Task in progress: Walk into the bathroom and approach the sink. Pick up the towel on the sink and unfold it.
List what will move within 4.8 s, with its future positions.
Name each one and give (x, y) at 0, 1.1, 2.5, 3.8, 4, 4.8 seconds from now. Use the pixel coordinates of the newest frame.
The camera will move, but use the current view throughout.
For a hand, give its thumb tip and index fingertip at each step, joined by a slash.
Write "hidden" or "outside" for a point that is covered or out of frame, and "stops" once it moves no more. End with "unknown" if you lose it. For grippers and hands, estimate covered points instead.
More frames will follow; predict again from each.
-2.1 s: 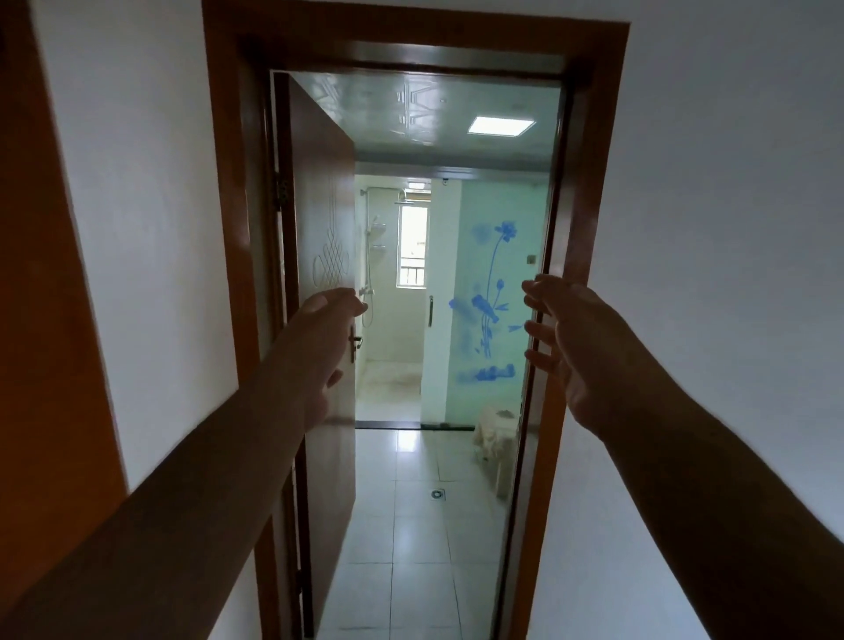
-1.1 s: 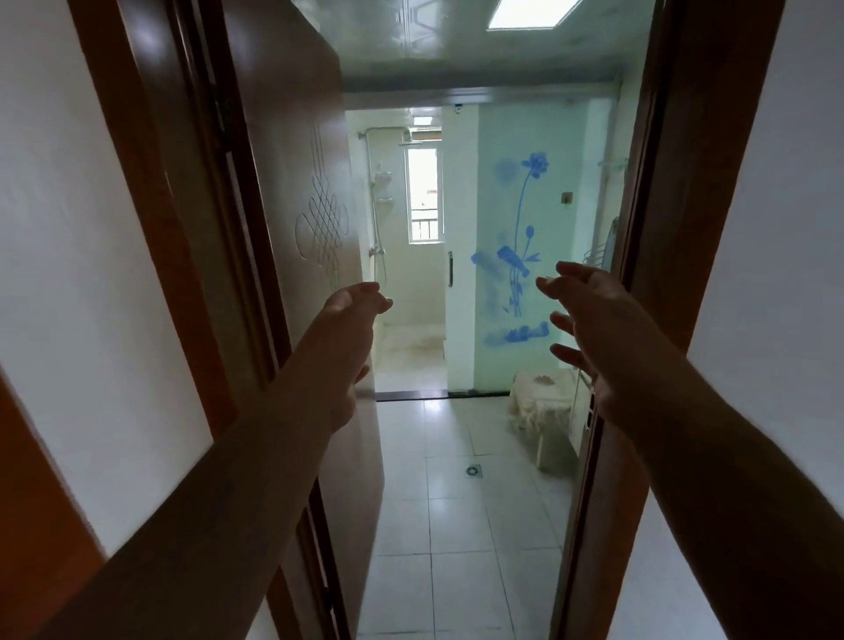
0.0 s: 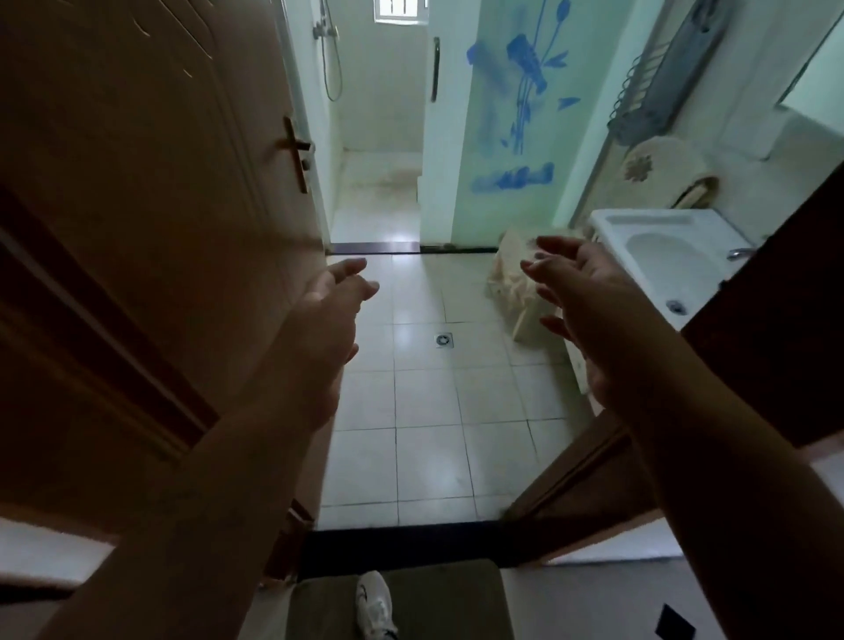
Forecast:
left hand: (364, 278)/(370, 259) (412, 182)/(413, 175) (628, 149)/(641, 149) (826, 202)/(840, 207) (829, 215)/(842, 221) (839, 225)/outside
right hand: (524, 258)/(532, 235) (507, 197)/(504, 194) (676, 179)/(687, 184) outside outside (830, 356)/(821, 380)

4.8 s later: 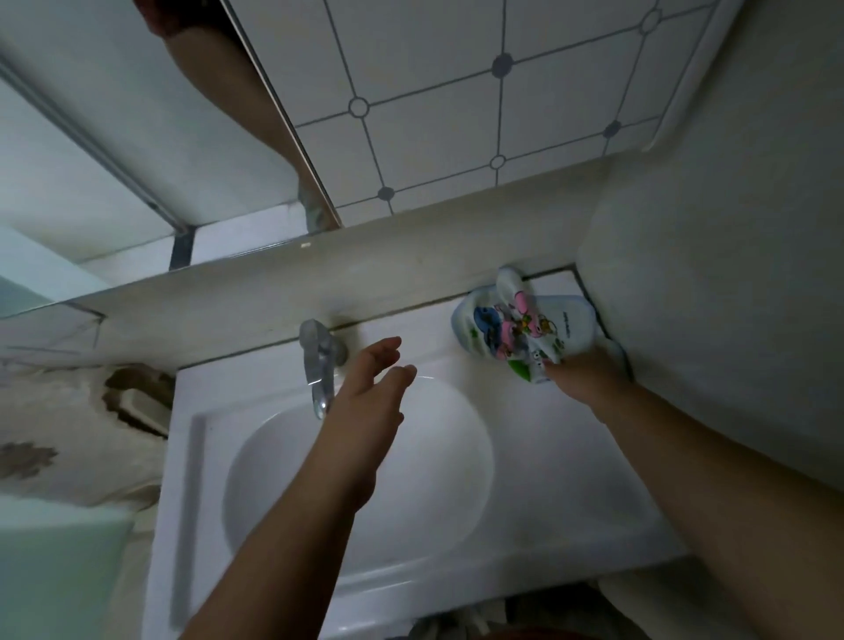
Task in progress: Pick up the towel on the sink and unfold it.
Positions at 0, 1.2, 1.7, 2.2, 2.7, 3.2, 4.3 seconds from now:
small cartoon-print towel with blue trim: (527, 331) (492, 334) (394, 418) (346, 415) (360, 437) (339, 483) (268, 496)
left hand: (405, 363)/(399, 334) (393, 347)/(388, 289) (372, 367)/(380, 351) (267, 411)/(279, 396) (278, 493)/(305, 458) (385, 563)/(401, 483) outside/(26, 495)
right hand: (543, 360)/(559, 368) (483, 324)/(494, 290) (345, 373)/(355, 325) (269, 463)/(290, 370) (272, 445)/(257, 441) unknown

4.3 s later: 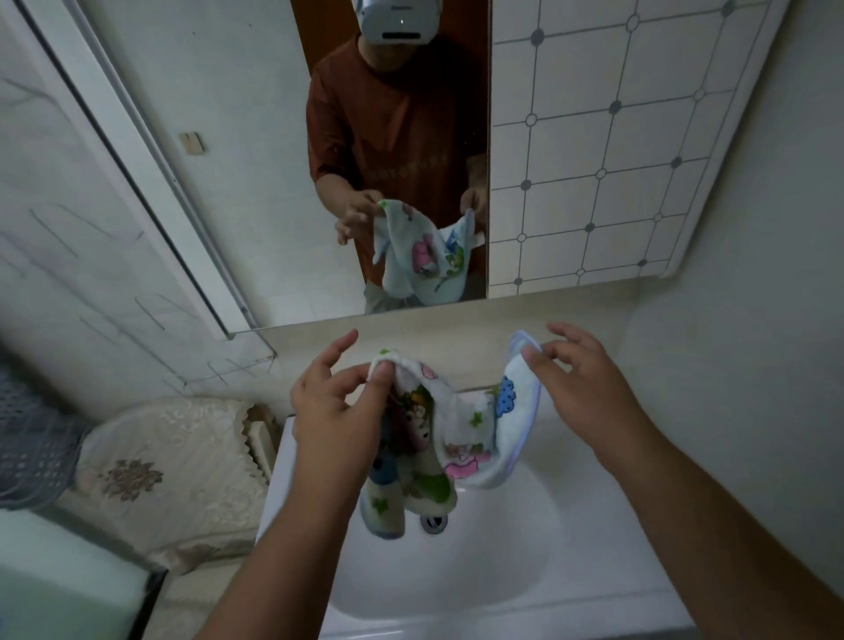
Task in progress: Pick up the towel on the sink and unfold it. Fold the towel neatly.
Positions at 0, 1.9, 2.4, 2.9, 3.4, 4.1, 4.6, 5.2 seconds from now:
small cartoon-print towel with blue trim: (452, 430) (425, 389) (405, 416) (426, 433) (418, 407) (412, 402) (412, 386) (413, 390)
left hand: (382, 358)/(395, 364) (369, 439)/(365, 397) unknown
right hand: (524, 347)/(524, 367) (432, 296)/(427, 293) (452, 320)/(447, 320) (480, 348)/(476, 346) (508, 357)/(509, 359) (519, 352)/(521, 353) (523, 335)/(530, 327) (520, 335)/(517, 315)

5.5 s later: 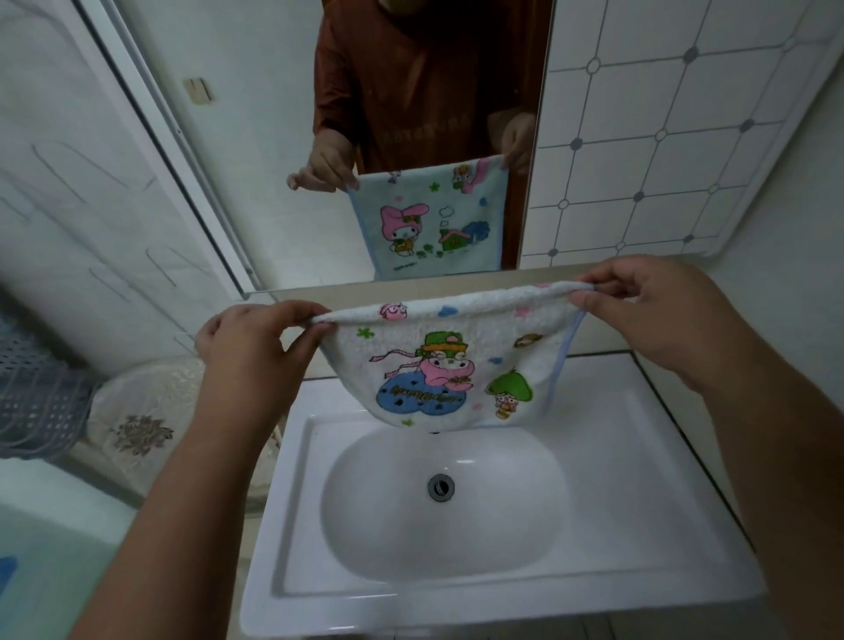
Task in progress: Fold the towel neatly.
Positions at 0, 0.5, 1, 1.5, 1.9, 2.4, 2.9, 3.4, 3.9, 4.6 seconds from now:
small cartoon-print towel with blue trim: (448, 359) (406, 394) (292, 502) (237, 514) (285, 604) (312, 586) (319, 579) (307, 585) (278, 531) (279, 504)
left hand: (324, 320)/(324, 314) (290, 362)/(285, 363) (184, 507)/(181, 504) (131, 559)/(142, 562) (200, 625)/(199, 628) (236, 566)/(239, 570) (268, 565)/(233, 583) (266, 598)/(243, 606) (254, 548)/(247, 500) (258, 454)/(271, 429)
right hand: (573, 294)/(570, 284) (508, 335)/(510, 329) (370, 436)/(372, 432) (334, 470)/(333, 467) (369, 563)/(371, 560) (379, 528)/(385, 534) (376, 550)/(377, 506) outside/(309, 615) (296, 523)/(293, 515) (287, 454)/(292, 437)

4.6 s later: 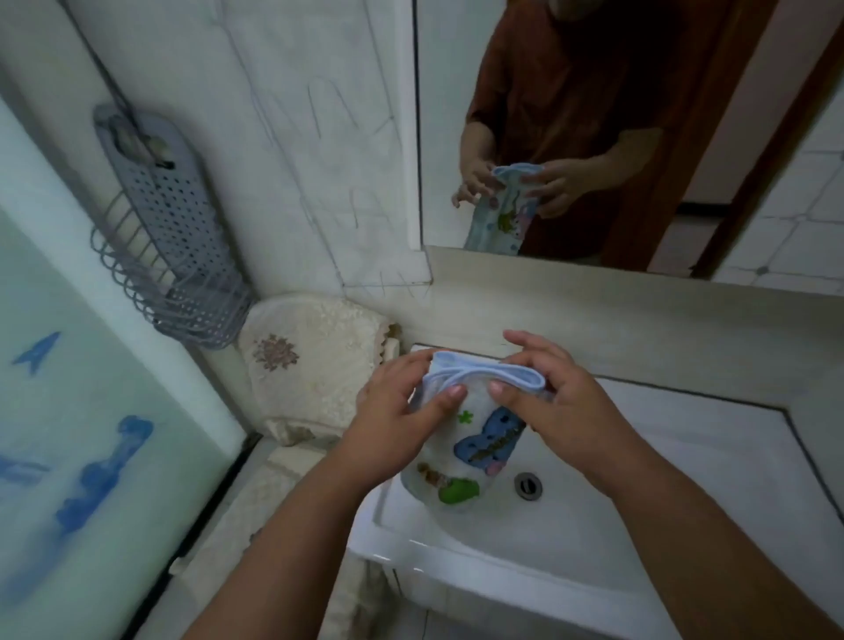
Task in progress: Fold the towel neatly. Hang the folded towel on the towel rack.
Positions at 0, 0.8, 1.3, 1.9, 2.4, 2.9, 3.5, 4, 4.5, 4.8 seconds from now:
small cartoon-print towel with blue trim: (468, 429) outside outside outside outside outside hidden hidden hidden outside
left hand: (459, 379)/(461, 363) outside outside unknown
right hand: (490, 385)/(491, 373) outside outside outside outside outside unknown

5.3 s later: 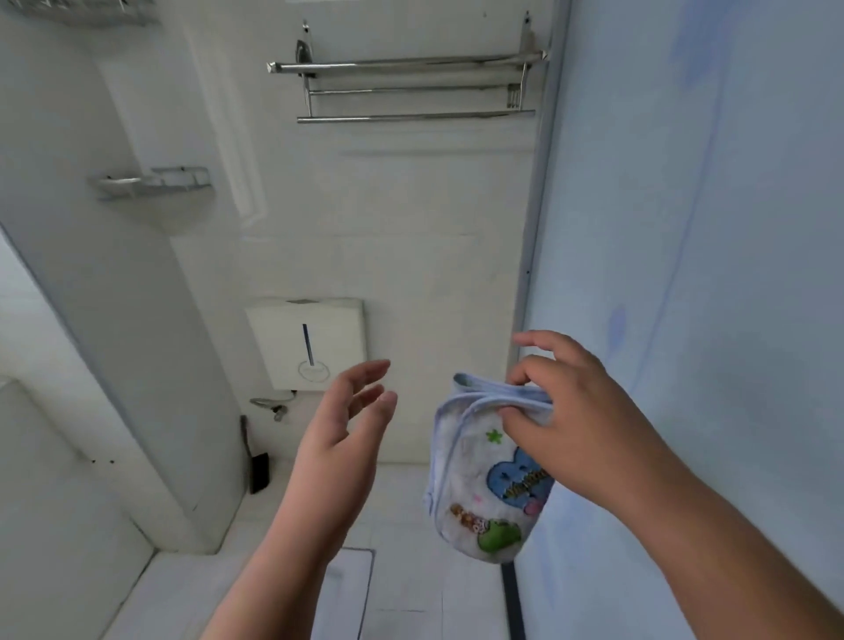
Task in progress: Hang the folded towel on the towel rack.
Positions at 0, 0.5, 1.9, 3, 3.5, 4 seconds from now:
small cartoon-print towel with blue trim: (488, 468) (452, 380) (453, 105) (463, 97) stops
left hand: (388, 396)/(392, 363) (380, 316)/(383, 295) (447, 49)/(445, 54) (453, 34)/(444, 43) (460, 65)/(447, 58) (464, 66)/(448, 69)
right hand: (504, 403)/(512, 402) (462, 321)/(464, 317) (472, 56)/(484, 45) (452, 68)/(463, 53) (454, 67)/(463, 56) (455, 90)/(466, 72)

